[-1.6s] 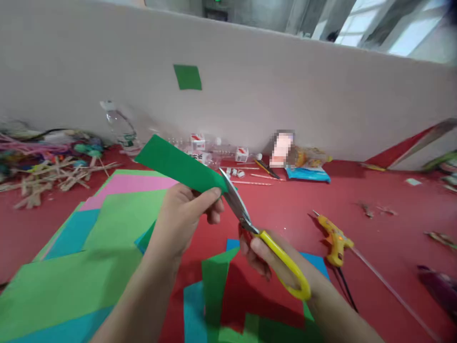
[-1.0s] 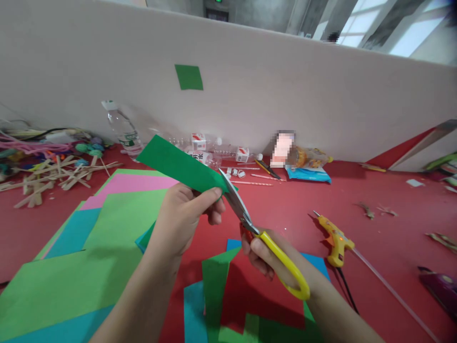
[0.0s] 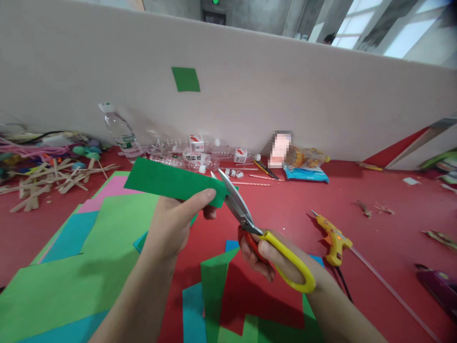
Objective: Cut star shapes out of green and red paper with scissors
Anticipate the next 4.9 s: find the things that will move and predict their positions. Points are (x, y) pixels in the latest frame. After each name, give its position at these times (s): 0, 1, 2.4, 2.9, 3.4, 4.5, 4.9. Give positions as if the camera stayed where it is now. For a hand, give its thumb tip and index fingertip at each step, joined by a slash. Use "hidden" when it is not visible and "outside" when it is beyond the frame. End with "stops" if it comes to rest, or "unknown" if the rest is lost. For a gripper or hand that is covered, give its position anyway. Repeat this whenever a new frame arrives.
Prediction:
green paper strip: (176, 182) (185, 201) (188, 152) (191, 142) (205, 142) (214, 147) (217, 145)
left hand: (215, 189)/(211, 199) (221, 189)/(218, 208) (213, 180)/(209, 189) (211, 181)/(210, 189) (206, 184)/(208, 196) (218, 183)/(218, 191) (213, 188)/(213, 199)
right hand: (259, 245)/(255, 262) (251, 237)/(256, 263) (241, 240)/(248, 253) (243, 243)/(252, 255) (246, 248)/(253, 258) (244, 241)/(249, 255) (243, 245)/(255, 256)

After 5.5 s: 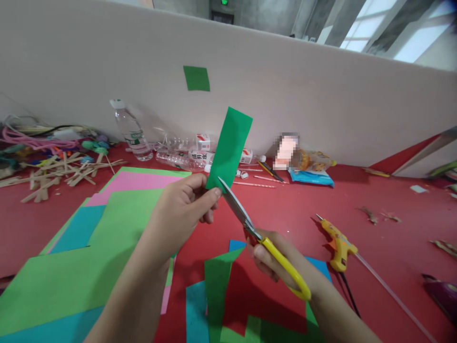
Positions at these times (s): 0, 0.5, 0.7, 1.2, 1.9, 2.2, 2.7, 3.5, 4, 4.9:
yellow and red handled scissors: (258, 237) (258, 237) (259, 237) (259, 237) (269, 234) (267, 234) (266, 233) (257, 233) (257, 231) (264, 234)
green paper strip: (229, 151) (228, 152) (229, 152) (224, 152) (183, 165) (184, 164) (184, 165) (198, 152) (215, 146) (234, 154)
left hand: (219, 191)/(215, 203) (219, 190)/(214, 203) (219, 191)/(214, 204) (215, 184)/(211, 193) (227, 195)/(218, 221) (224, 195)/(216, 221) (226, 193)/(217, 221) (228, 184)/(222, 197) (230, 184)/(225, 190) (226, 191)/(224, 199)
right hand: (252, 246)/(261, 259) (250, 244)/(261, 257) (251, 245)/(261, 257) (251, 247)/(262, 256) (270, 246)/(271, 262) (267, 245)/(267, 259) (265, 245)/(268, 257) (245, 239)/(256, 248) (243, 238)/(252, 248) (260, 244)/(268, 258)

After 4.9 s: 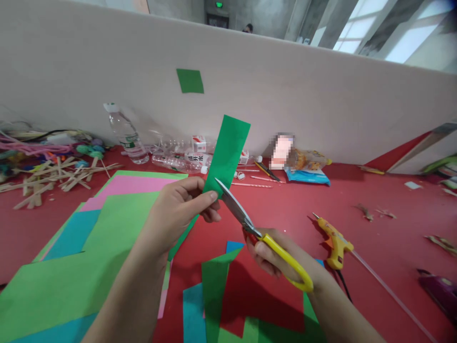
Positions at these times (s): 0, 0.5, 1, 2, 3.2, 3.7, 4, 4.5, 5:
green paper strip: (227, 156) (259, 158) (257, 173) (259, 179) (255, 186) (256, 171) (254, 167) (258, 181) (258, 185)
left hand: (220, 192)/(218, 201) (221, 184)/(216, 191) (218, 186)/(217, 190) (218, 188)/(217, 192) (216, 188)/(214, 194) (214, 188)/(213, 194) (217, 190)/(215, 195) stops
right hand: (254, 245)/(263, 258) (245, 241)/(252, 254) (248, 246)/(252, 259) (245, 243)/(253, 257) (238, 245)/(254, 257) (251, 246)/(257, 260) (257, 245)/(262, 258) (249, 248)/(257, 254) (251, 245)/(259, 257)

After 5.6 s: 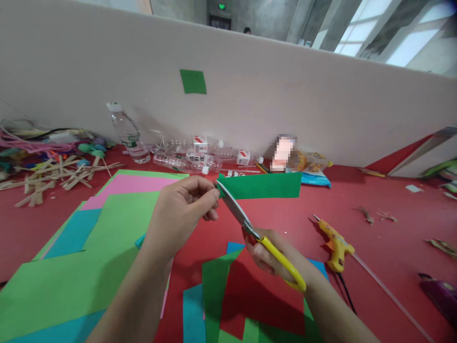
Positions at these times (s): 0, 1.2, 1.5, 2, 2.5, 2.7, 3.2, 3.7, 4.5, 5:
green paper strip: (260, 186) (245, 155) (241, 155) (242, 154) (243, 152) (246, 152) (251, 162) (249, 197) (236, 196) (242, 200)
left hand: (216, 193)/(216, 198) (222, 191)/(221, 201) (223, 190)/(220, 200) (222, 191)/(220, 201) (224, 187)/(220, 198) (228, 187)/(221, 195) (222, 185)/(214, 191) (216, 186)/(208, 181) (214, 183)/(209, 185) (212, 186)/(210, 188)
right hand: (253, 247)/(261, 257) (253, 243)/(259, 255) (250, 242)/(253, 257) (248, 241)/(254, 257) (245, 239)/(253, 254) (243, 240)/(254, 253) (251, 242)/(254, 257) (241, 242)/(257, 252) (240, 242)/(251, 257) (249, 244)/(258, 264)

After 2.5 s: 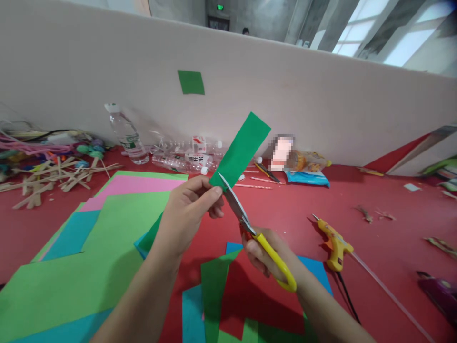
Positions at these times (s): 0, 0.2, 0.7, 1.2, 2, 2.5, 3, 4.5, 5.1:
green paper strip: (241, 152) (244, 152) (249, 162) (247, 197) (235, 197) (240, 200) (242, 212) (239, 210) (238, 207)
left hand: (222, 187)/(218, 198) (226, 188)/(219, 195) (220, 186)/(212, 192) (214, 186)/(206, 182) (213, 183)/(207, 186) (210, 186)/(208, 188) (213, 193)/(209, 195) (212, 187)/(211, 191) (209, 188)/(208, 194)
right hand: (243, 239)/(251, 254) (241, 240)/(253, 253) (249, 241)/(252, 257) (239, 242)/(256, 252) (238, 242)/(249, 257) (248, 243)/(256, 263) (243, 246)/(255, 266) (242, 245)/(257, 265) (247, 244)/(244, 271)

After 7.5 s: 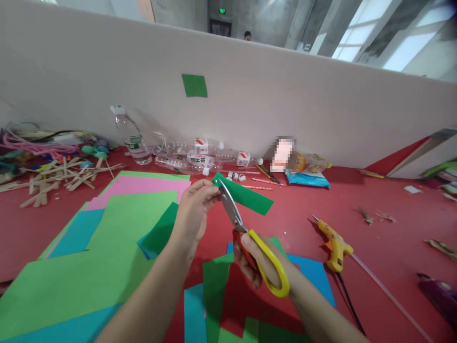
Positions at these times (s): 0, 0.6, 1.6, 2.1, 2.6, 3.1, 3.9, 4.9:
yellow and red handled scissors: (246, 234) (246, 234) (245, 243) (240, 251) (271, 211) (275, 201) (262, 229) (261, 231)
green paper strip: (245, 195) (252, 199) (251, 201) (244, 209) (244, 214) (238, 220) (228, 231) (228, 231)
small green paper cutout: hidden hidden hidden hidden (233, 204) (254, 217) (232, 183) (235, 189)
left hand: (220, 187)/(212, 193) (224, 194)/(216, 200) (226, 203)/(225, 200) (224, 209)/(225, 207) (236, 219)/(231, 220) (253, 222)/(250, 226) (227, 189)/(223, 192) (228, 195)/(225, 200)
right hand: (236, 232)/(235, 258) (239, 230)/(233, 260) (238, 232)/(229, 261) (234, 235)/(223, 272) (249, 214)/(258, 232) (258, 214)/(261, 217) (253, 240)/(260, 248) (254, 241)/(264, 252)

